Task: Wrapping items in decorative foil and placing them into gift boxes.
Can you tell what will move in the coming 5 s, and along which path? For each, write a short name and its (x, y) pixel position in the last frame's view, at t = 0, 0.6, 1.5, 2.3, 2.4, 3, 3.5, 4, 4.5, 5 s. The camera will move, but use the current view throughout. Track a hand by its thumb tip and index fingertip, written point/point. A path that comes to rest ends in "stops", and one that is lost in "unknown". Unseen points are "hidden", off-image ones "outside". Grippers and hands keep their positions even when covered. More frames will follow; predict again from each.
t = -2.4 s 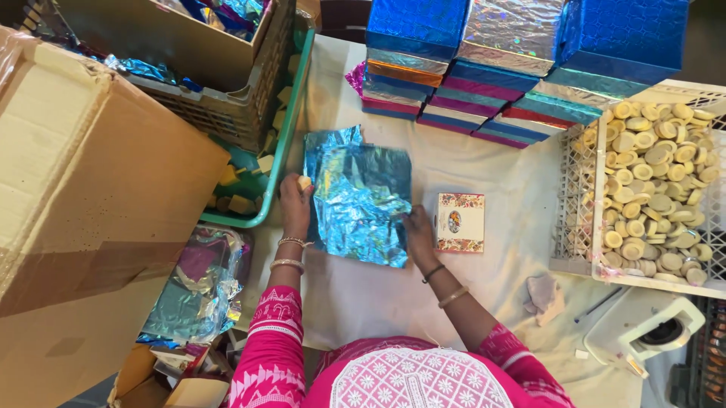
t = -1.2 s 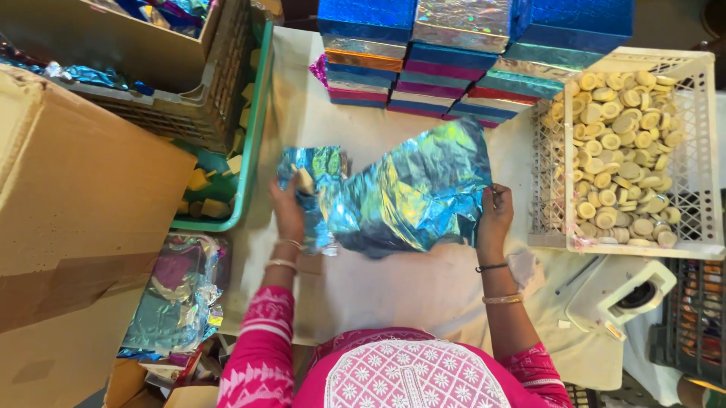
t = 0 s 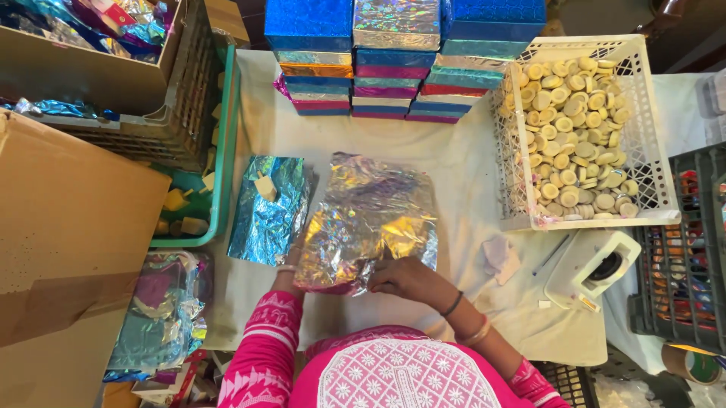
blue and silver foil sheet: (369, 223) (373, 224) (363, 224) (359, 229) (357, 205) (364, 210) (368, 208) (369, 210) (367, 203) (365, 210)
small white patterned box: hidden hidden (421, 199) (372, 202) (378, 203) (384, 190) (372, 207) (373, 211) stops
left hand: (325, 207)/(339, 206) (327, 235)/(324, 211) (322, 240)/(323, 217) (329, 231)/(337, 205) (324, 229)/(331, 206) (377, 245)/(363, 214) (351, 255)/(352, 239) (343, 251)/(342, 237) (330, 227)/(316, 208) (345, 166)/(326, 148)
right hand: (374, 292)/(373, 287) (387, 276)/(383, 269) (411, 211)/(425, 196) (389, 226)/(382, 197) (388, 224)/(381, 197) (393, 214)/(393, 186) (378, 235)/(368, 214) (378, 238)/(391, 209) (385, 240)/(389, 214) (383, 239)/(390, 215)

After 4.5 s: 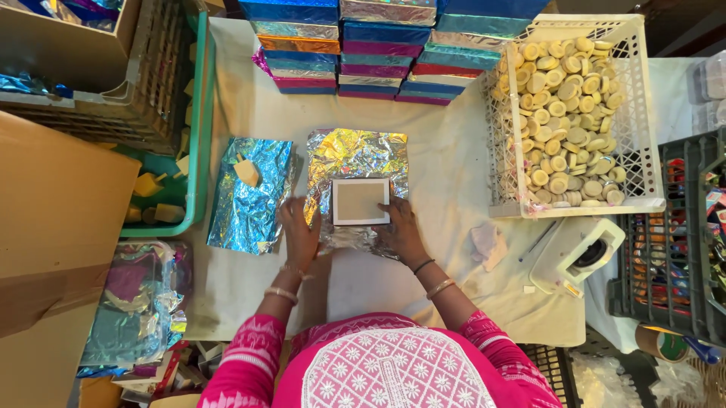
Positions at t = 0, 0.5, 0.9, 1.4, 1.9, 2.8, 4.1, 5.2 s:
blue and silver foil sheet: (357, 193) (355, 199) (361, 223) (358, 222) (358, 220) (358, 205) stops
small white patterned box: (361, 202) (360, 203) (359, 211) (359, 220) (364, 222) hidden hidden hidden
left hand: (319, 216)/(305, 197) (335, 153)/(315, 134) (326, 203)/(331, 196) (314, 222)/(321, 219) (342, 227)/(360, 208) (350, 228)/(356, 217) (323, 224)/(323, 213) (346, 195)/(342, 189)
right hand: (375, 230)/(380, 203) (373, 229)/(380, 205) (390, 207)/(406, 177) (380, 229)/(377, 211) (380, 229)/(376, 218) (378, 211)/(382, 205) (375, 204)/(379, 201) (377, 200)/(380, 197)

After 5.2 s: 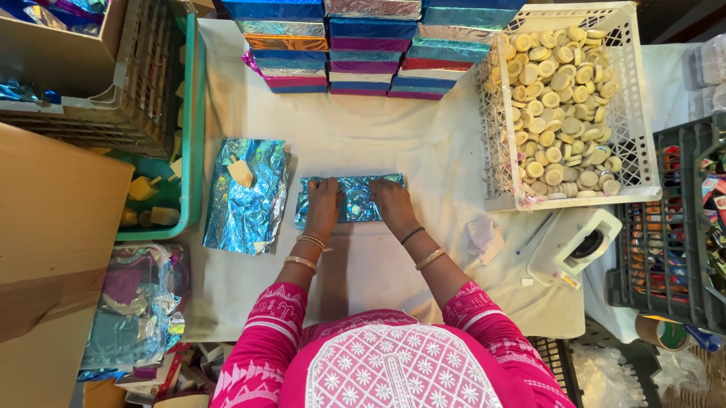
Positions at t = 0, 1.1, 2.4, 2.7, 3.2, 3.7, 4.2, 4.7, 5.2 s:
piece of clear tape: hidden hidden hidden hidden (570, 271) (559, 277) (553, 283) (515, 284) (377, 195)
left hand: (340, 193)/(336, 187) (351, 215)/(357, 195) (350, 205)/(355, 186) (351, 205)/(356, 187) (351, 206)/(356, 187) (350, 207)/(356, 187) (350, 208)/(356, 188) (350, 211)/(354, 191) (349, 214)/(356, 194)
right hand: (372, 197)/(375, 194) (391, 213)/(402, 190) (580, 264)/(577, 266) (576, 264)/(574, 268) (578, 268)/(581, 271) (563, 273)/(571, 279) (565, 275)/(564, 282) (510, 278)/(513, 281) (372, 200)/(378, 199)

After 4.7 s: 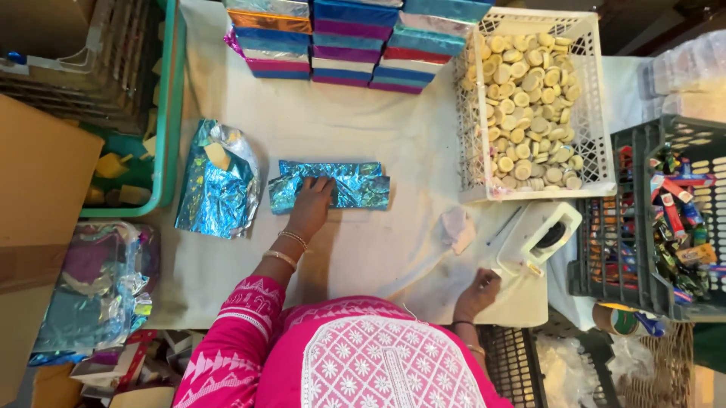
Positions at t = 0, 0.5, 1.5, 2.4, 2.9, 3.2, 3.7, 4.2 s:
blue and silver foil sheet: (330, 187) (331, 188) (333, 187) (337, 187) (348, 197) (349, 181) stops
piece of clear tape: (485, 279) (356, 185) hidden hidden hidden hidden hidden hidden
left hand: (329, 200)/(334, 180) (328, 202)/(336, 183) (328, 201)/(334, 183) (337, 194)/(332, 164) (339, 199)/(327, 175) (343, 195)/(330, 164) (347, 177)/(339, 160) (345, 172)/(340, 164)
right hand: (481, 272)/(484, 275) (352, 190)/(357, 189) (347, 173)/(355, 166) (371, 225)/(369, 231) (367, 201)/(373, 195) (367, 188)/(373, 168) (363, 186)/(374, 169) (366, 173)/(373, 166)

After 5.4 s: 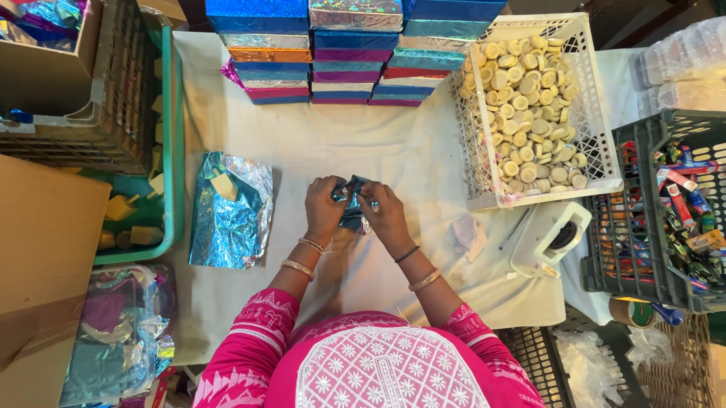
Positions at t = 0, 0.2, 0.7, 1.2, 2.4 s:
left hand: (349, 191)/(343, 186) (349, 191)/(343, 186) (344, 198)/(325, 177) (343, 198)/(342, 185) (343, 200)/(335, 186)
right hand: (360, 196)/(367, 187) (374, 190)/(374, 183) (365, 197)/(359, 193) (364, 203)/(351, 194) (361, 202)/(344, 184)

